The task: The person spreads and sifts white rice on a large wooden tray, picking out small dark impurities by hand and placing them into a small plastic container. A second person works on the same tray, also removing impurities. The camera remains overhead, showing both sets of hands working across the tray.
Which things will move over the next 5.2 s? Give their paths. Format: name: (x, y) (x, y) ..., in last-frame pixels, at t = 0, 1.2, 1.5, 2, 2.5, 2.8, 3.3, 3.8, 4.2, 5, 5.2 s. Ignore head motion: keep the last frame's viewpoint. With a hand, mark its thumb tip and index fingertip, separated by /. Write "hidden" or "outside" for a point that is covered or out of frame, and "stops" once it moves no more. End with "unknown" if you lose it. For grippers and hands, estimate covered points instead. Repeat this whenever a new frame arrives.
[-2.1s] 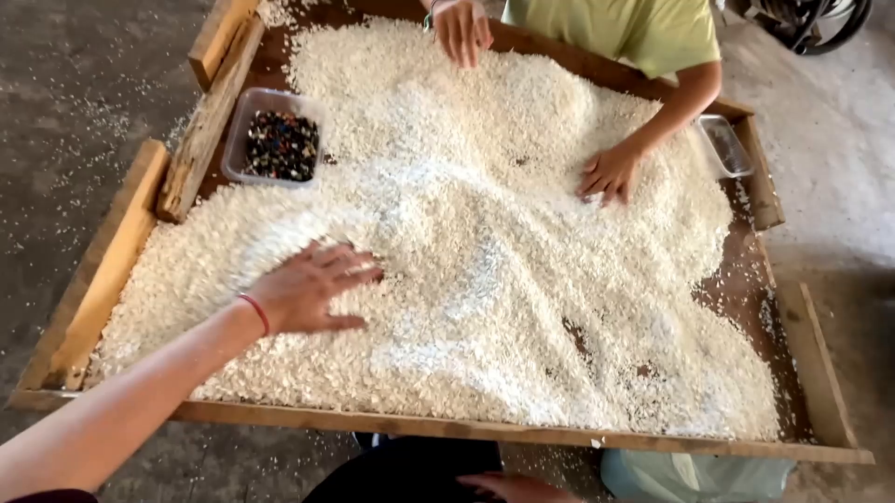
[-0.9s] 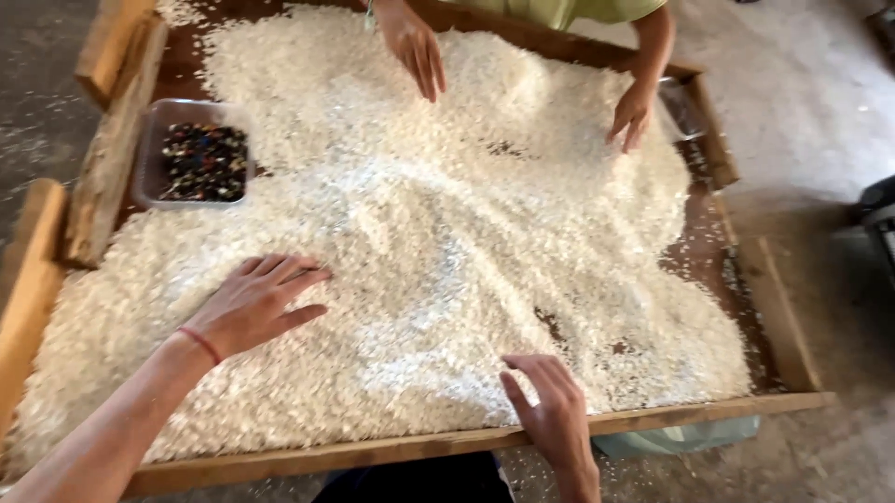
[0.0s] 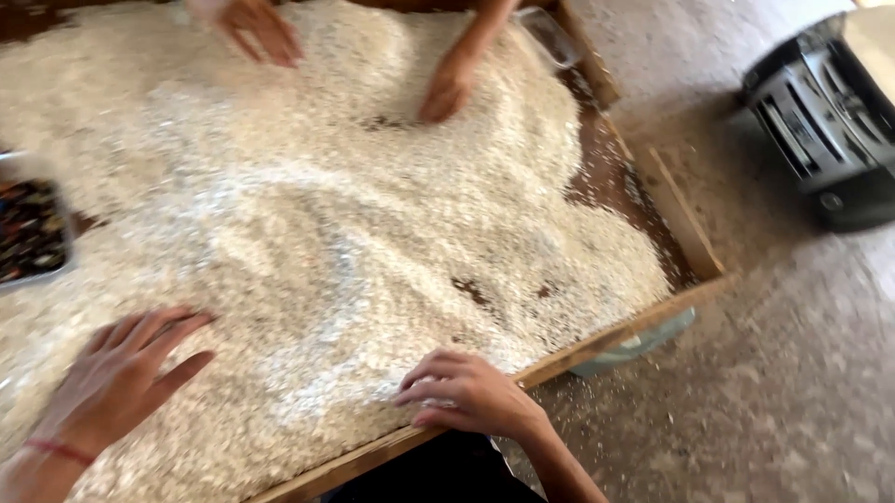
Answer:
left hand: (202, 364)/(209, 318) (575, 335)/(579, 303) (524, 332)/(516, 281) (431, 349)/(406, 296) (417, 345)/(412, 287) (417, 346)/(412, 288) (412, 348)/(411, 288) (409, 346)/(413, 285) (411, 340)/(414, 279) (417, 344)/(419, 284) (444, 375)/(450, 298)
right hand: (410, 421)/(392, 401) (588, 268)/(595, 248) (586, 271)/(594, 249) (580, 273)/(589, 250) (631, 365)/(618, 364) (537, 429)/(519, 420) (549, 404)/(544, 408) (570, 400)/(560, 391) (576, 452)/(567, 449) (704, 335)/(697, 323) (649, 308)/(640, 305)

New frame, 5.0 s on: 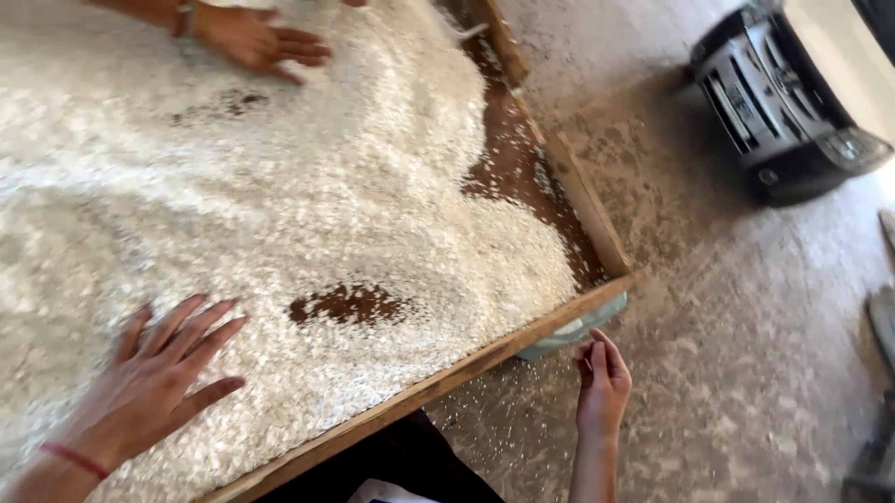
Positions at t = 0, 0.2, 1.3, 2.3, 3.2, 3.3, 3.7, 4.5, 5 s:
handful of white rice: hidden hidden hidden (260, 354) (244, 364) (251, 359) (271, 322) hidden hidden
handful of white rice: hidden hidden hidden hidden hidden hidden hidden (247, 357) (167, 316)
left hand: (241, 389)/(244, 316) (278, 423)/(279, 333) (161, 336)/(165, 301) (155, 320)/(142, 321) (156, 323)/(139, 324) (155, 322)/(137, 323) (154, 324)/(135, 325) (211, 369)/(244, 348) (185, 317)/(202, 297)
right hand: (597, 348)/(593, 334) (528, 328)/(521, 323) (319, 373)/(291, 357) (253, 312)/(216, 349) (277, 272)/(193, 308) (277, 266)/(193, 298) (329, 228)/(222, 257) (279, 348)/(277, 352) (262, 284)/(249, 313)

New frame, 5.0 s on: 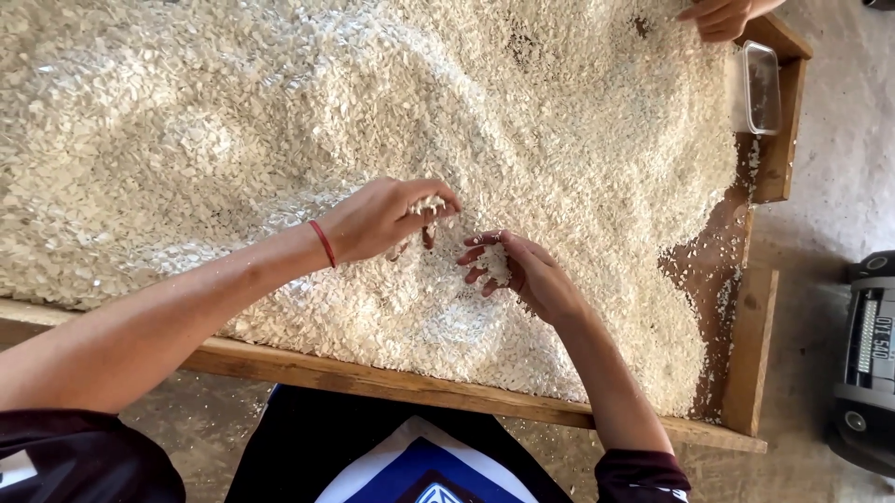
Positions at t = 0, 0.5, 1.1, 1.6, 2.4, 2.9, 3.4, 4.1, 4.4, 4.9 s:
handful of white rice: (425, 208) (403, 187) hidden hidden hidden hidden hidden hidden hidden hidden
handful of white rice: hidden hidden hidden (476, 294) (540, 246) hidden hidden hidden hidden hidden
left hand: (439, 219)/(456, 211) (401, 106)/(461, 147) (445, 256)/(446, 219) (440, 261)/(443, 220) (421, 333)/(445, 316) (430, 207)/(420, 191) (384, 206)/(404, 148) (449, 353)/(494, 273) (467, 336)/(497, 287) (483, 337)/(482, 299)
right hand: (505, 234)/(466, 244) (522, 222)/(450, 237) (396, 370)/(359, 340) (453, 299)/(447, 306) (586, 214)/(532, 220) (446, 289)/(433, 252) (461, 371)/(449, 326) (522, 315)/(528, 300) (517, 341)/(516, 313) (499, 324)/(504, 306)

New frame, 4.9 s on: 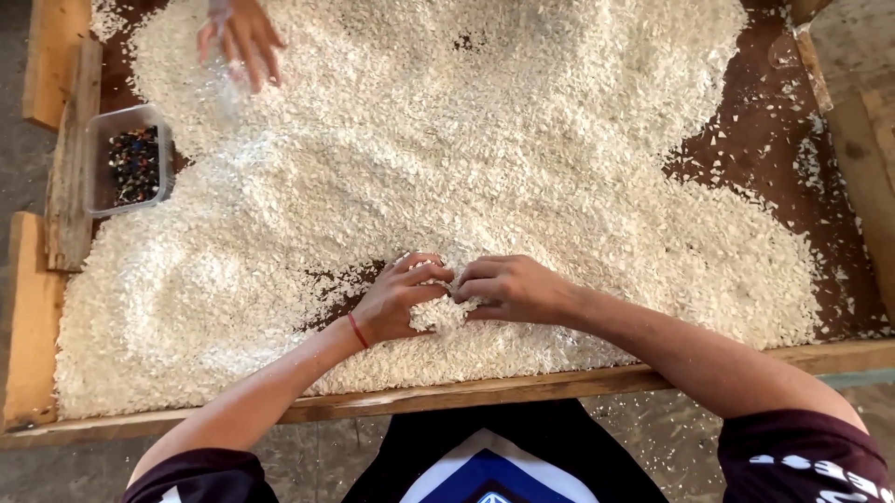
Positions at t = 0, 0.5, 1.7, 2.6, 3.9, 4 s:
left hand: (451, 337)/(442, 303) (449, 326)/(444, 305) (444, 325)/(444, 299) (432, 346)/(444, 308) (429, 346)/(437, 328) (432, 346)/(439, 327)
right hand: (465, 319)/(461, 301) (474, 307)/(463, 300) (461, 321)/(457, 301) (457, 333)/(447, 311) (436, 353)/(432, 348) (429, 355)/(432, 350)

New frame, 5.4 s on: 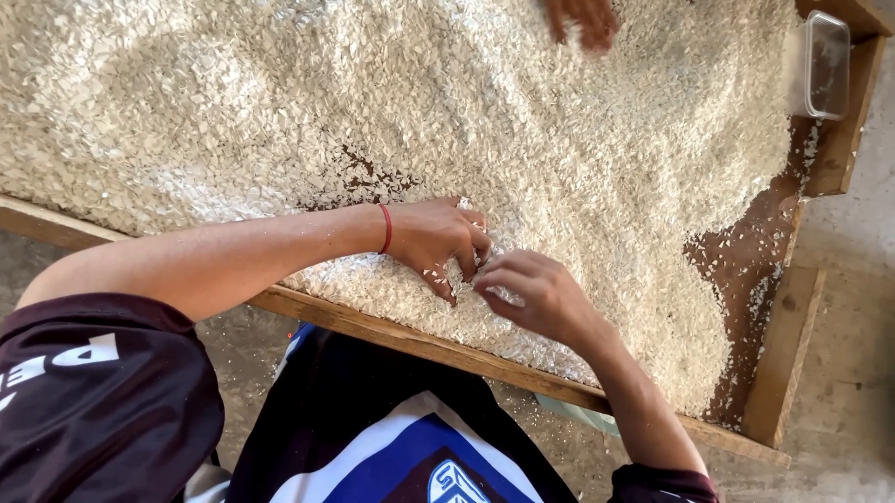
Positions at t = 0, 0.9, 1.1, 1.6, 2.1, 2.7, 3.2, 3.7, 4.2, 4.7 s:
small dark impurity: hidden hidden hidden hidden hidden hidden (466, 307) (468, 292) (317, 98) outside
left hand: (445, 308)/(461, 284) (450, 307)/(462, 287) (450, 302)/(462, 285) (448, 300)/(465, 286) (449, 303)/(463, 286) (446, 303)/(460, 288) (444, 299)/(461, 286) (447, 305)/(466, 282) (458, 308)/(479, 284) (461, 302)/(498, 286)
right hand: (483, 296)/(477, 290) (465, 304)/(474, 303) (467, 303)/(472, 303) (486, 305)/(481, 300) (462, 315)/(473, 309) (459, 310)/(466, 306) (465, 311)/(465, 307) (470, 297)/(469, 291) (324, 100)/(327, 100) outside

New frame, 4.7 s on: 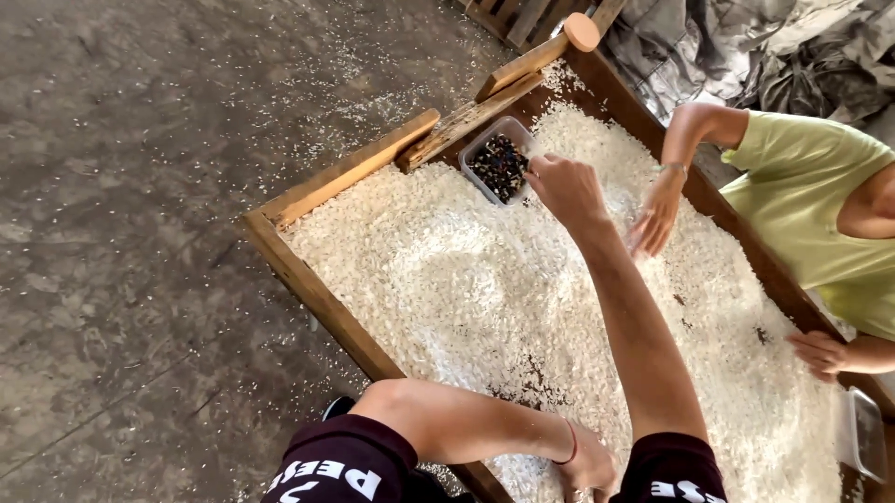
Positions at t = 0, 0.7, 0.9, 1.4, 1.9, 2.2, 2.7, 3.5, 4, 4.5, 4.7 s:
left hand: outside (579, 436)/(604, 439) (574, 403)/(600, 428) (582, 465)/(537, 427) (565, 493)/(550, 459) (557, 483)/(540, 451) (558, 480)/(544, 443) (558, 479)/(545, 447) (548, 472)/(534, 441) (554, 476)/(542, 445) (564, 473)/(551, 442)
right hand: (526, 177)/(534, 174) (659, 417)/(656, 400) (653, 501)/(650, 486) outside outside/(597, 499) outside/(688, 495) outside outside outside outside/(667, 502) outside

